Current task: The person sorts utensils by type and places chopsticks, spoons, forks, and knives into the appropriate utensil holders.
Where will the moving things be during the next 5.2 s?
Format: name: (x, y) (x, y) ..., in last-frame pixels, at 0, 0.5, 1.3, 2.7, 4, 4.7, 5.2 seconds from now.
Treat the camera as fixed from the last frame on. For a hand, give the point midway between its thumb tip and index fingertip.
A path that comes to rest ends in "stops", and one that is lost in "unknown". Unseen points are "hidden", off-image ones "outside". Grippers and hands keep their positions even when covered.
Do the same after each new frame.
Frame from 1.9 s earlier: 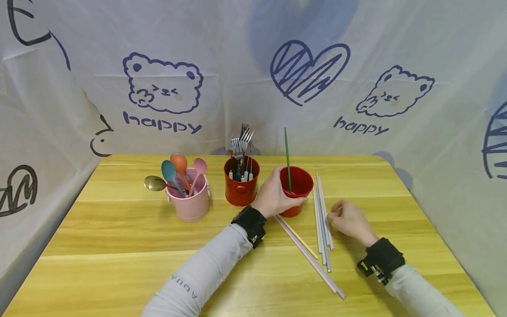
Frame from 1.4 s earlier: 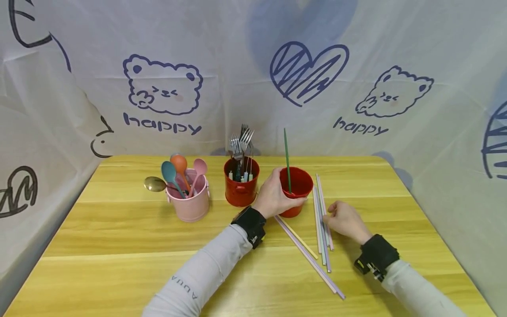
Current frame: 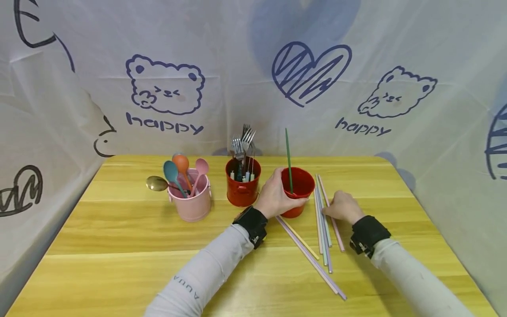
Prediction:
pink straw: (330, 212) (331, 211) (332, 176) (293, 168) stops
right hand: (322, 210) (323, 207) (325, 176) (300, 165) (321, 203) (316, 204) (320, 206)

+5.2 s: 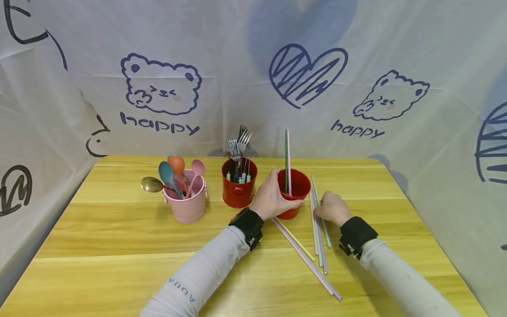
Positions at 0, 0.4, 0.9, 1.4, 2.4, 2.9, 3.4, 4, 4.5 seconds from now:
pale green straw: (321, 211) (322, 212) (323, 210) (323, 208) (325, 170) (325, 149) (324, 139) (302, 170) (298, 169)
right hand: (315, 207) (316, 206) (318, 205) (319, 202) (320, 168) (317, 152) (315, 143) (298, 164) (297, 166)

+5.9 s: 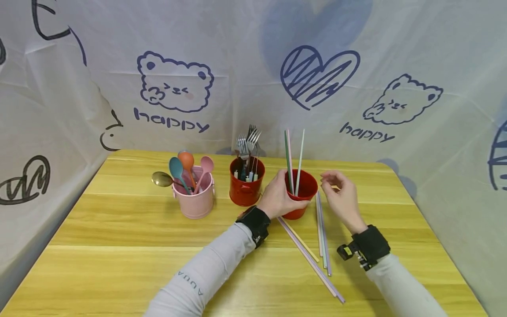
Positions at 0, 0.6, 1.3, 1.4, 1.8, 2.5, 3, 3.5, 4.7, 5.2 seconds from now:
lavender straw: (324, 232) (324, 232) (324, 232) (324, 232) (325, 232) (328, 232) (328, 233) (333, 231) (336, 180) (346, 149)
right hand: (317, 178) (320, 196) (320, 212) (319, 212) (317, 213) (319, 216) (318, 218) (321, 214) (330, 166) (342, 142)

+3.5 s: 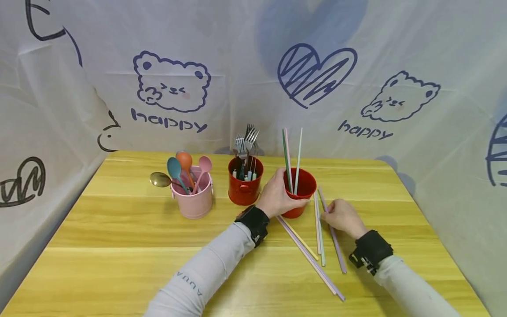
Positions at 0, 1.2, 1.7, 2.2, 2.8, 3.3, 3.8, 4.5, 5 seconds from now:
lavender straw: (332, 229) (334, 178) (344, 147) (326, 143) (298, 168) stops
right hand: (320, 213) (329, 165) (340, 140) (321, 140) (305, 160) (321, 180) (316, 208) (314, 214) (320, 217)

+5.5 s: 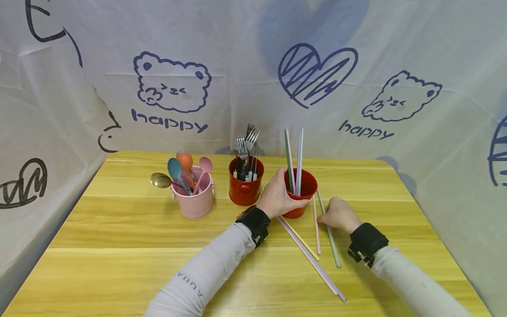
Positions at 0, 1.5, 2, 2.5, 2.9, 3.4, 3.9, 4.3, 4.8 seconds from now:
pale green straw: (328, 227) (334, 178) (337, 145) (318, 149) (297, 168) stops
right hand: (319, 217) (326, 172) (326, 145) (312, 143) (300, 159) (313, 169) (316, 186) (316, 194) (315, 196)

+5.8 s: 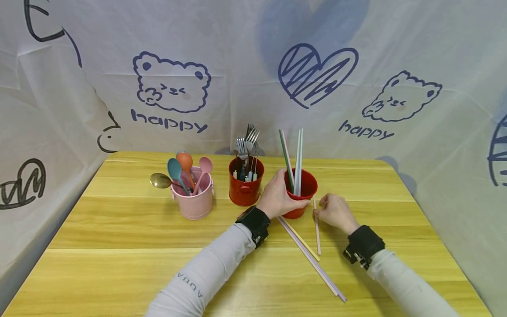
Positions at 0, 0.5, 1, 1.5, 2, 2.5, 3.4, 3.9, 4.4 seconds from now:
pale pink straw: (317, 219) (321, 218) (326, 222) (327, 214) (331, 200) (335, 178) (332, 142) (302, 168) (302, 168)
right hand: (313, 206) (317, 209) (315, 213) (317, 208) (324, 192) (327, 173) (321, 145) (306, 160) (306, 165)

